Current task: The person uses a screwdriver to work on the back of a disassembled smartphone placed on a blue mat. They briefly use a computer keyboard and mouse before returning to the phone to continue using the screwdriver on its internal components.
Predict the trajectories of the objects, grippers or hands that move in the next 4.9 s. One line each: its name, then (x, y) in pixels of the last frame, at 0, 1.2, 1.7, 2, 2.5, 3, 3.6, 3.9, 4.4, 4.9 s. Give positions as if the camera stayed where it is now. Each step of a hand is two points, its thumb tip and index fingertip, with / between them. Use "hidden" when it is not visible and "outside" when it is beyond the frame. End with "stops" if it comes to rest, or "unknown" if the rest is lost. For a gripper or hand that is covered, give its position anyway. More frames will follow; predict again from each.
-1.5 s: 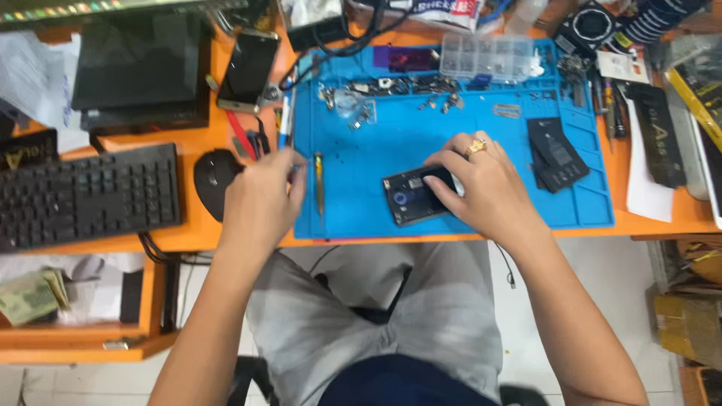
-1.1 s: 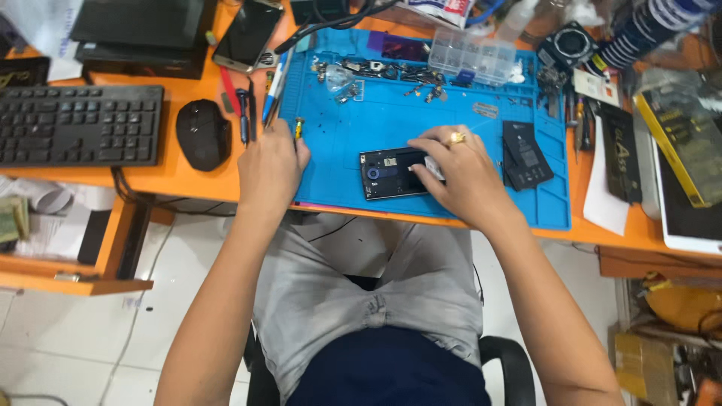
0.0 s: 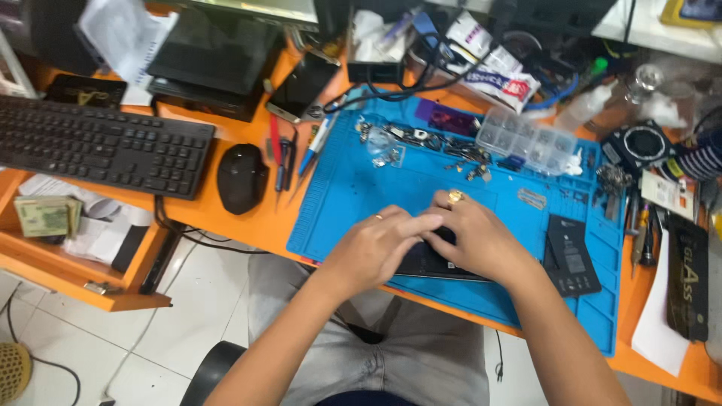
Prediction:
yellow precision screwdriver: hidden (401, 218) (394, 215) (381, 194) (391, 214) (393, 220) (404, 220) (399, 220) (344, 180) (354, 205)
left hand: (417, 240)/(435, 220) (408, 230)/(412, 197) (405, 226)/(390, 188) (384, 205)/(359, 156) (393, 225)/(384, 189) (393, 229)/(389, 197) (402, 234)/(408, 202) (403, 233)/(403, 198) (355, 189)/(350, 175) (365, 209)/(347, 181)

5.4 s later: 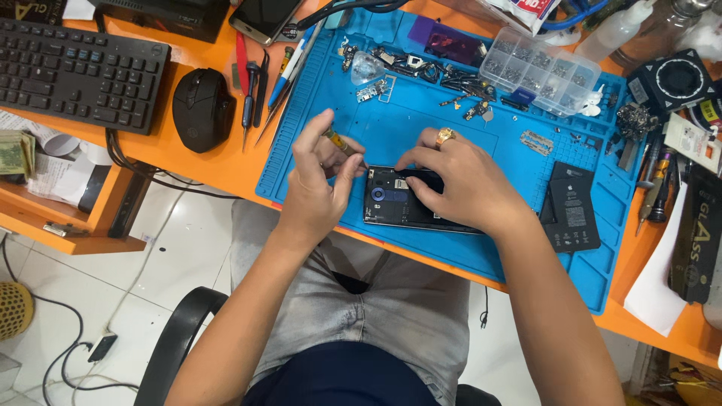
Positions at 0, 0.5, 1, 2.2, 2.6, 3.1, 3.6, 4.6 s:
yellow precision screwdriver: (341, 144) (374, 150) (372, 143) (329, 123) (319, 109) (346, 136) (362, 145) (393, 154)
left hand: (353, 155)/(326, 112) (379, 161)/(385, 126) (376, 157)/(388, 117) (345, 135)/(324, 88) (332, 120)/(323, 108) (357, 146)/(325, 96) (374, 157)/(350, 109) (401, 163)/(391, 124)

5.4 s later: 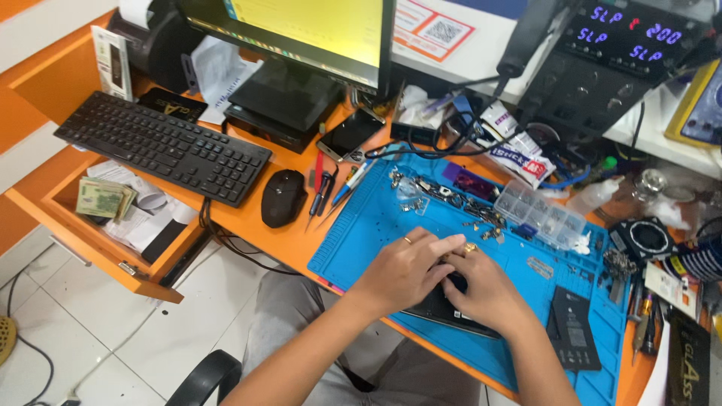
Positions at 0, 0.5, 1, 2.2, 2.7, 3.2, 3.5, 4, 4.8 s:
yellow precision screwdriver: hidden hidden hidden (384, 228) (362, 214) (380, 254) (386, 276) (403, 287) (403, 283)
left hand: (451, 267)/(460, 239) (454, 267)/(463, 238) (451, 264)/(464, 235) (392, 235)/(384, 204) (368, 219)/(362, 203) (385, 261)/(372, 228) (389, 285)/(381, 251) (405, 298)/(412, 270) (402, 296)/(413, 267)

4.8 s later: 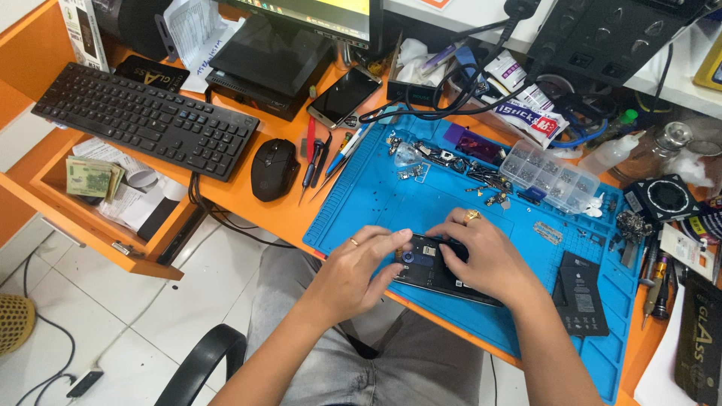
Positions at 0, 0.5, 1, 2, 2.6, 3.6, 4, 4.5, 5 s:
yellow precision screwdriver: (400, 251) (400, 252) (403, 256) (358, 187) (326, 198) (379, 225) (232, 201) (73, 144) (70, 118)
left hand: (400, 265)/(411, 234) (399, 263)/(416, 233) (404, 263)/(417, 239) (368, 193)/(364, 186) (339, 202)/(335, 192) (386, 235)/(376, 194) (247, 207)/(241, 194) (65, 153)/(82, 121) (64, 130)/(78, 95)
right hand: (440, 246)/(431, 236) (444, 246)/(430, 236) (443, 245)/(430, 236) (444, 245)/(429, 236) (425, 278)/(430, 238) (421, 299)/(427, 239) (421, 278)/(430, 238) (317, 200)/(313, 191) (167, 170)/(170, 150)

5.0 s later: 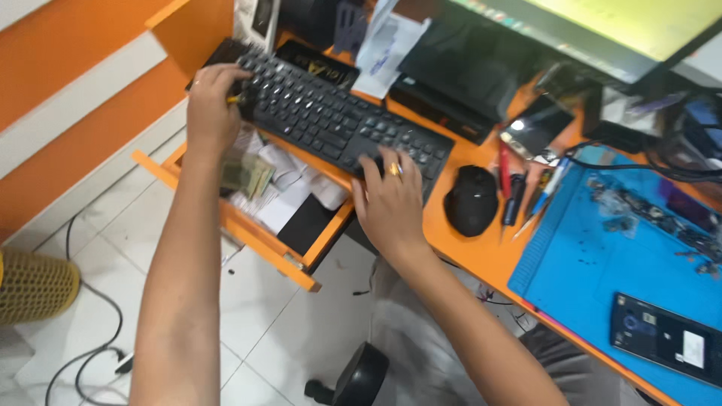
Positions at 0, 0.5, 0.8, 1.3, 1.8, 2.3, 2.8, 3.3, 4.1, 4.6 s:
yellow precision screwdriver: (233, 99) (229, 106) (225, 109) (226, 113) (226, 112) (230, 112) (235, 109) (226, 110) (264, 145) (258, 144)
left hand: (224, 111)/(248, 76) (222, 108)/(242, 84) (225, 90)/(248, 97) (219, 88)/(252, 99) (218, 93)/(247, 95) (218, 91)/(247, 87) (217, 105)/(250, 82) (211, 102)/(239, 78) (259, 127)/(272, 129) (258, 122)/(266, 132)
right hand: (356, 179)/(363, 158) (285, 127)/(297, 103) (276, 121)/(295, 94) (280, 121)/(305, 93) (281, 123)/(305, 98) (282, 116)/(308, 107) (278, 123)/(298, 108) (370, 171)/(376, 151) (451, 202)/(460, 172) (454, 203)/(459, 175)

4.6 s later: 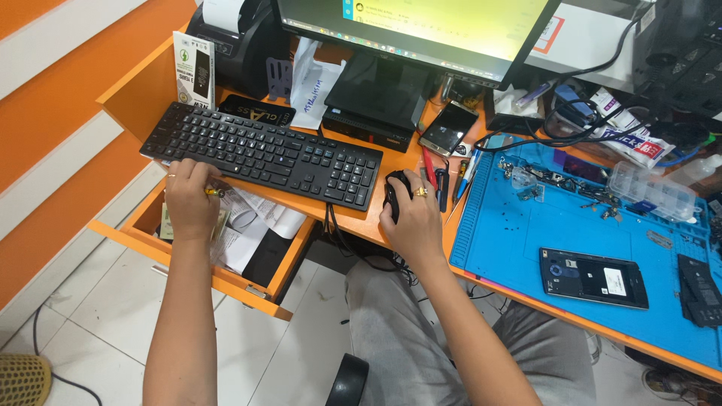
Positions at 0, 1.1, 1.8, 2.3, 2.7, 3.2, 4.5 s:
yellow precision screwdriver: (211, 191) (211, 191) (211, 188) (206, 189) (226, 194) (461, 255) (569, 261)
left hand: (209, 171)/(217, 178) (204, 174)/(217, 180) (206, 178)/(216, 175) (199, 178)/(208, 173) (227, 178)/(225, 171) (491, 252)/(485, 259) (575, 267)/(568, 237)
right hand: (391, 206)/(390, 181) (390, 207)/(388, 182) (390, 206)/(388, 181) (389, 206)/(387, 181) (386, 207)/(381, 187) (452, 279)/(446, 273) (604, 265)/(598, 253)

